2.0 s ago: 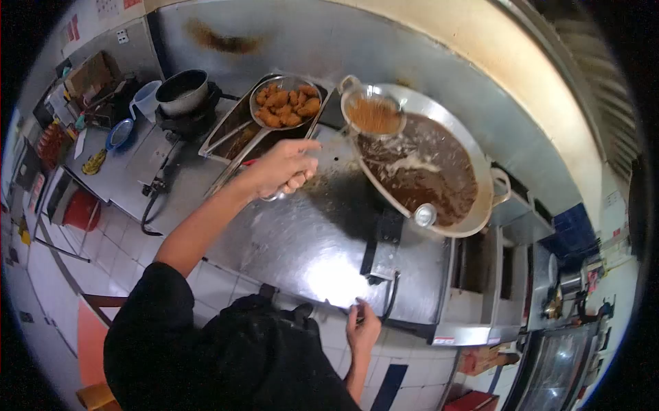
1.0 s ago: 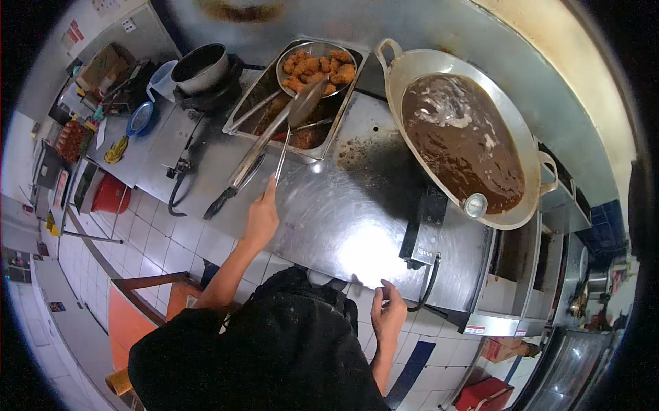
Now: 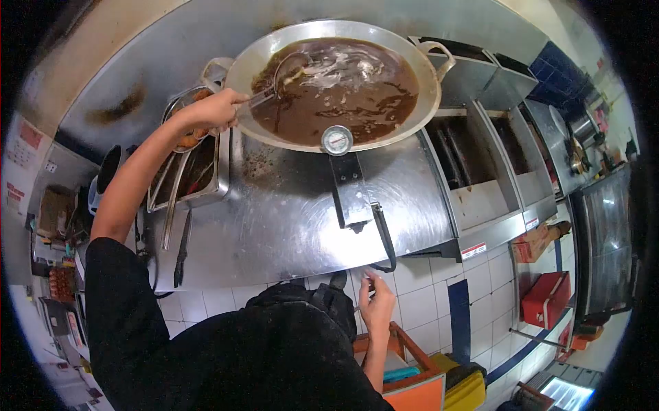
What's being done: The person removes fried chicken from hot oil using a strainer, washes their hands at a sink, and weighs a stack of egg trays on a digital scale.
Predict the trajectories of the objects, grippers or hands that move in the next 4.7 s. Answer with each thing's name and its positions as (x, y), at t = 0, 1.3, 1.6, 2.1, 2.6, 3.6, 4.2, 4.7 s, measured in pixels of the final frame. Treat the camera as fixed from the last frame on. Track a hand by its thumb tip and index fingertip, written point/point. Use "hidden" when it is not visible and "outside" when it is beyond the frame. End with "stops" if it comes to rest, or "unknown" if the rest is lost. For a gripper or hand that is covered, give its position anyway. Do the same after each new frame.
small mesh skimmer with wire handle: (276, 86) (347, 53) (269, 42) (326, 77) (369, 66) (143, 173) (163, 204) (89, 270)
left hand: (234, 110)/(249, 95) (294, 68)/(308, 63) (241, 62)/(249, 52) (297, 90)/(311, 83) (333, 74)/(346, 73) (149, 234)/(148, 215) (178, 238)/(171, 223) (116, 311)/(107, 300)
right hand: (366, 280)/(369, 273) (384, 281)/(387, 273) (382, 276)/(385, 270) (387, 274)/(390, 268) (388, 277)/(392, 271) (329, 270)/(329, 261) (206, 298)/(199, 290) (116, 301)/(118, 306)

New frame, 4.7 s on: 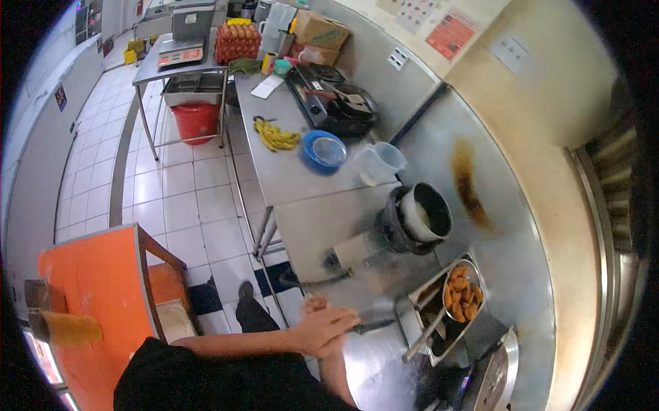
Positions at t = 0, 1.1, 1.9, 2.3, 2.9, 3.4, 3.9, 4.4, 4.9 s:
left hand: (342, 331)/(354, 313) (172, 158)/(172, 162) (194, 126)/(192, 130) (190, 122)/(189, 126) (163, 133)/(163, 137) (114, 141)/(116, 144) (86, 151)/(82, 154) (85, 115)/(83, 116) (104, 74)/(103, 75)
right hand: (335, 305)/(319, 296) (354, 57)/(361, 55) (380, 65)/(384, 64) (368, 56)/(375, 54) (225, 42)/(228, 40) (135, 70)/(135, 68) (110, 59)/(110, 57) (131, 87)/(133, 88) (140, 71)/(142, 73)

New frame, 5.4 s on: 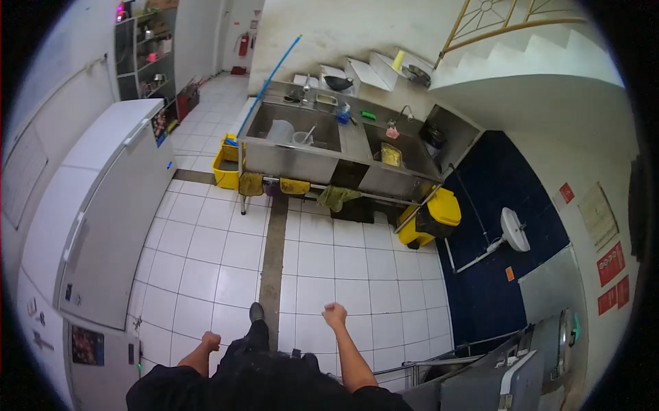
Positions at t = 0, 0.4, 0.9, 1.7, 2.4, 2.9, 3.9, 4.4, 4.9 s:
metal faucet handle: hidden hidden (307, 81) (309, 93) (307, 101) stops
left hand: (217, 344)/(213, 339) (253, 220)/(254, 223) (286, 137)/(290, 139) (286, 112)/(289, 114) (307, 96)/(305, 96) (301, 100)/(305, 102) (301, 100)/(304, 102) (305, 98)/(304, 101) (296, 103)/(297, 104)
right hand: (324, 311)/(327, 309) (322, 328)/(324, 331) (330, 140)/(329, 142) (312, 96)/(310, 98) (308, 96)/(303, 98) (304, 95)/(299, 97) (303, 98)/(300, 101) (304, 95)/(301, 101) (299, 99)/(297, 102)

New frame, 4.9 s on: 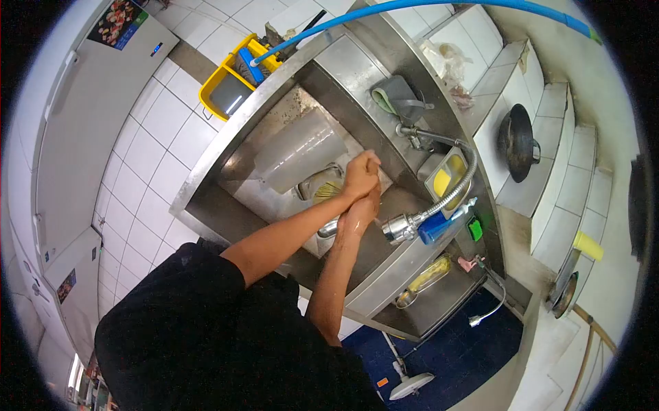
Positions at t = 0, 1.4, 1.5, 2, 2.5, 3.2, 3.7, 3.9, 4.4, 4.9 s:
metal faucet handle: (420, 143) (420, 143) (420, 143) (420, 143) (421, 144) (461, 252) hidden hidden hidden hidden
left hand: (374, 159)/(375, 161) (381, 177)/(383, 171) (378, 165)/(381, 166) (376, 174)/(379, 173) (380, 181)/(383, 191) (390, 280)/(396, 241) (348, 300)/(354, 292) (343, 276)/(343, 262) (177, 357)/(169, 353) (148, 367)/(144, 367)
right hand: (376, 182)/(372, 167) (385, 178)/(372, 161) (381, 181)/(372, 165) (379, 172)/(372, 159) (428, 143)/(426, 143) (441, 282)/(431, 265) (346, 284)/(323, 271) (323, 291)/(323, 272) (157, 351)/(160, 343) (145, 369)/(146, 364)

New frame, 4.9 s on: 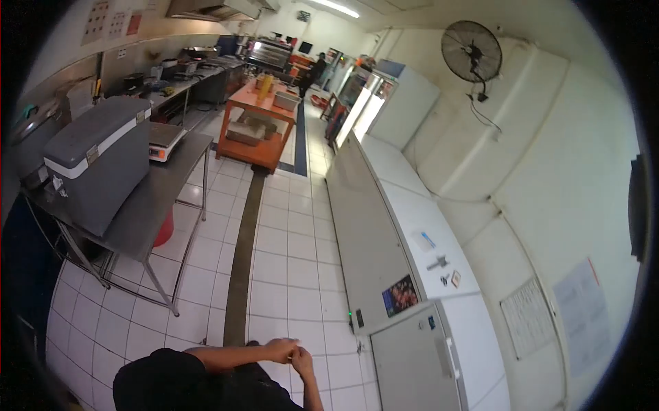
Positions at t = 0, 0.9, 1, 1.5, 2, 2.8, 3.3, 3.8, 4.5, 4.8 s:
left hand: (290, 358)/(296, 348) (273, 185)/(273, 189) (273, 172)/(273, 177) (268, 138)/(264, 143) (214, 153)/(211, 156) (196, 124)/(194, 125) (218, 90)/(218, 84) (221, 77)/(221, 76) (211, 89)/(210, 91) (209, 72)/(206, 73)
right hand: (294, 345)/(290, 346) (268, 182)/(267, 183) (269, 176)/(267, 181) (262, 137)/(263, 141) (257, 149)/(259, 148) (224, 103)/(225, 105) (207, 99)/(206, 101) (209, 89)/(209, 90) (227, 94)/(229, 95) (229, 95)/(230, 97)

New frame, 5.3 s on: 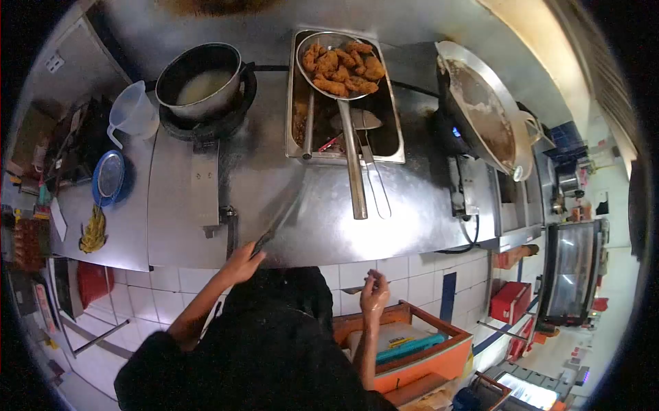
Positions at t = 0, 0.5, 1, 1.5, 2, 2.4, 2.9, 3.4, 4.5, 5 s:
black-handled kitchen knife: (276, 224) (322, 80) (342, 67) (339, 78) (336, 89) (331, 87) (254, 134) (283, 214) hidden hidden
left hand: (263, 251)/(261, 243) (318, 84)/(308, 81) (330, 47)/(322, 51) (343, 58)/(336, 57) (338, 111)/(334, 97) (334, 106)/(329, 94) (228, 172)/(227, 173) (269, 244)/(263, 231) (443, 370)/(432, 377) (500, 357)/(489, 373)
right hand: (371, 274)/(372, 269) (371, 210)/(354, 218) (358, 208)/(345, 214) (358, 208)/(346, 216) (356, 213)/(344, 217) (351, 217)/(340, 223) (355, 210)/(345, 222) (376, 281)/(375, 271) (477, 371)/(476, 366) (518, 351)/(519, 345)

